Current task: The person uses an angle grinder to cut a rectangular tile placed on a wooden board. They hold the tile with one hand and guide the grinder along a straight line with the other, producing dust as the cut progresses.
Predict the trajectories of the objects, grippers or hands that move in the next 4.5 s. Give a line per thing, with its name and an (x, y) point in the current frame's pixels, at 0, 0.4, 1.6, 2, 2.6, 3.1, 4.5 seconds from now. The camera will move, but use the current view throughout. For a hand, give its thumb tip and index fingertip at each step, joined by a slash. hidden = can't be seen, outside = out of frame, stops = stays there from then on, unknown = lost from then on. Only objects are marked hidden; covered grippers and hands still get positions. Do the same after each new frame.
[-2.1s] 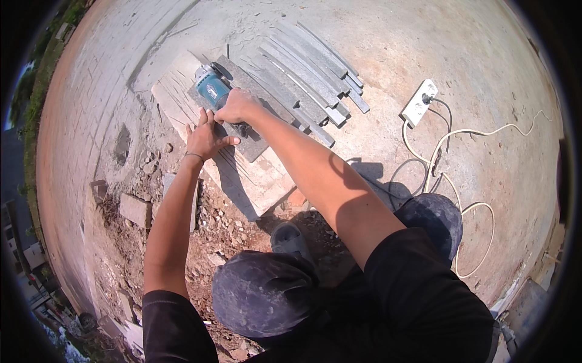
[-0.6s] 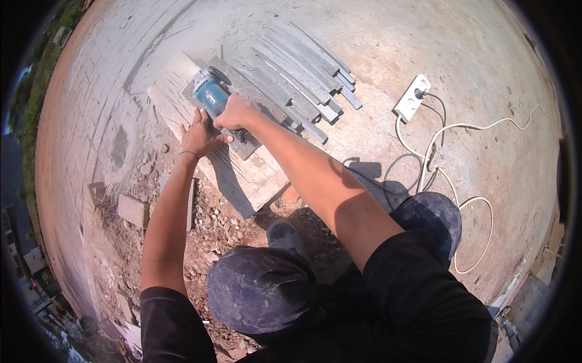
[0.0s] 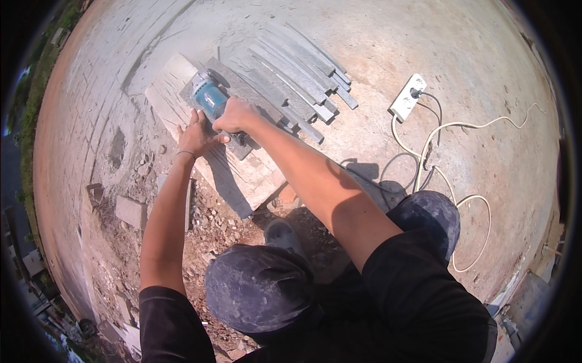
teal angle grinder: (210, 98) (212, 100) (218, 106) (219, 107) (222, 111) (224, 114) (234, 121)
gray rectangular tile: (226, 123) (225, 123) (225, 110) (226, 110) (224, 109) (223, 109) (222, 104)
right hand: (219, 128)/(233, 115) (222, 132)/(234, 115) (227, 141)/(240, 121) (224, 141)/(243, 122) (225, 143)/(248, 125) (233, 147)/(251, 130) (245, 158)/(261, 138)

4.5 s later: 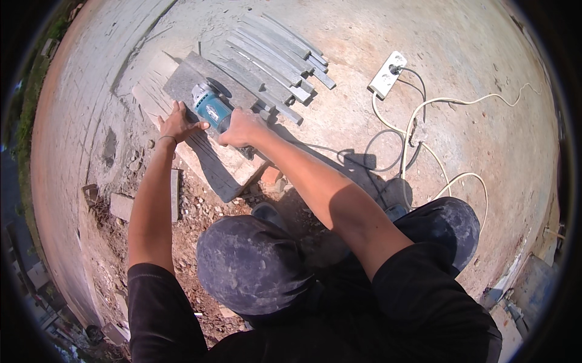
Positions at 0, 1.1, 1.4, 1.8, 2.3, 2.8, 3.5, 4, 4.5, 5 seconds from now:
teal angle grinder: (213, 108) (219, 114) (220, 117) (224, 119) (227, 122) (230, 125) (232, 128) (233, 129) (226, 121) (208, 105)
right hand: (224, 142)/(240, 123) (232, 149)/(247, 132) (233, 150)/(249, 131) (238, 154)/(253, 132) (241, 158)/(257, 135) (244, 161)/(259, 136) (245, 163)/(261, 140) (245, 165)/(262, 141) (239, 155)/(254, 133) (215, 137)/(235, 119)

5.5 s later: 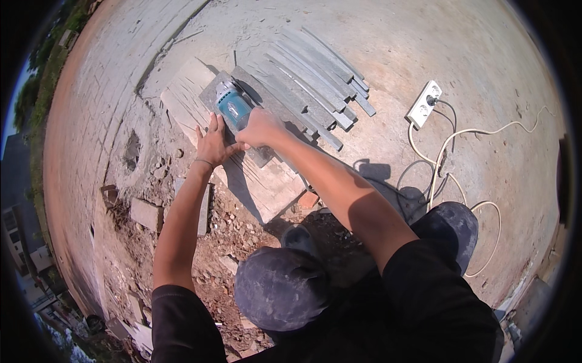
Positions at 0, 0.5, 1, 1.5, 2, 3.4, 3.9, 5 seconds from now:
teal angle grinder: (234, 106) (223, 94) (214, 83) (218, 89) (225, 95) (239, 113) (244, 117) (350, 98)
gray rectangular tile: (236, 120) (243, 128) (246, 133) (246, 134) (243, 129) hidden (233, 112) (247, 118)
right hand: (243, 142)/(260, 121) (225, 125)/(246, 106) (216, 110)/(233, 98) (219, 120)/(241, 100) (226, 126)/(248, 107) (243, 148)/(267, 123) (247, 151)/(269, 133) (343, 138)/(355, 125)

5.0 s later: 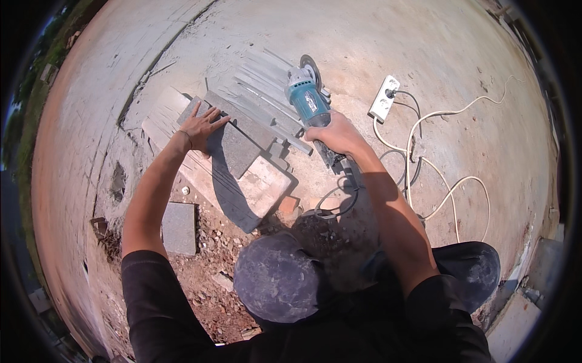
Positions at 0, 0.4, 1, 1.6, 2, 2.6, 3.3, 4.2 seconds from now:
teal angle grinder: (310, 103) (317, 103) (251, 105) (215, 111) (213, 113) (214, 114) (216, 114) (224, 119)
left hand: (204, 161)/(229, 116) (224, 156)/(202, 121) (218, 163)/(193, 145) unknown
right hand: (308, 138)/(320, 127) (317, 135)/(327, 125) (262, 138)/(275, 116) (228, 137)/(239, 119) (225, 138)/(238, 118) (226, 138)/(239, 118) (227, 140)/(241, 119) (236, 145)/(249, 125)

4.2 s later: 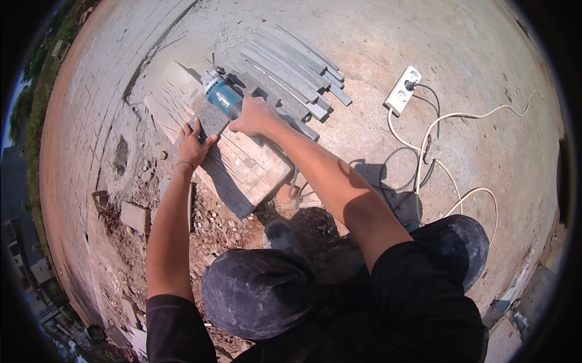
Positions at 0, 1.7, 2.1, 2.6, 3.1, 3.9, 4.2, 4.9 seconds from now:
teal angle grinder: (225, 97) (242, 112) (247, 117) (250, 118) (246, 115) (237, 108) (233, 105) (225, 97)
right hand: (235, 126)/(252, 104) (258, 145)/(272, 122) (263, 151)/(277, 121) (266, 151)/(278, 125) (265, 147)/(276, 124) (252, 139)/(267, 119) (249, 134)/(262, 115) (239, 128)/(252, 110)

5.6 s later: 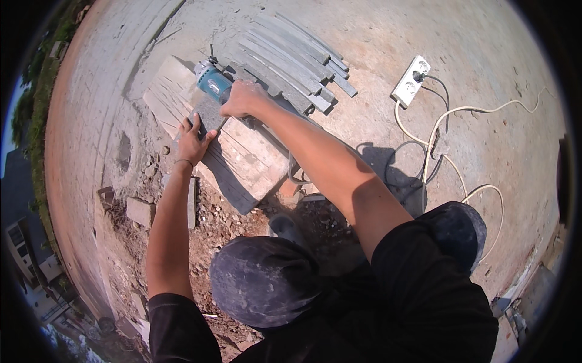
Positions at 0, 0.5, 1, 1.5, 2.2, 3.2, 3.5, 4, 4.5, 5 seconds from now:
teal angle grinder: (216, 84) (215, 84) (216, 84) (218, 86) (221, 88) (224, 90) (224, 91) (227, 93) (229, 95) (230, 96)
right hand: (226, 113)/(241, 98) (225, 113)/(240, 99) (227, 112)/(242, 99) (231, 116)/(244, 99) (233, 119)/(247, 101) (237, 123)/(251, 105) (238, 123)/(251, 106) (240, 125)/(254, 107) (241, 128)/(256, 110) (243, 130)/(258, 111)

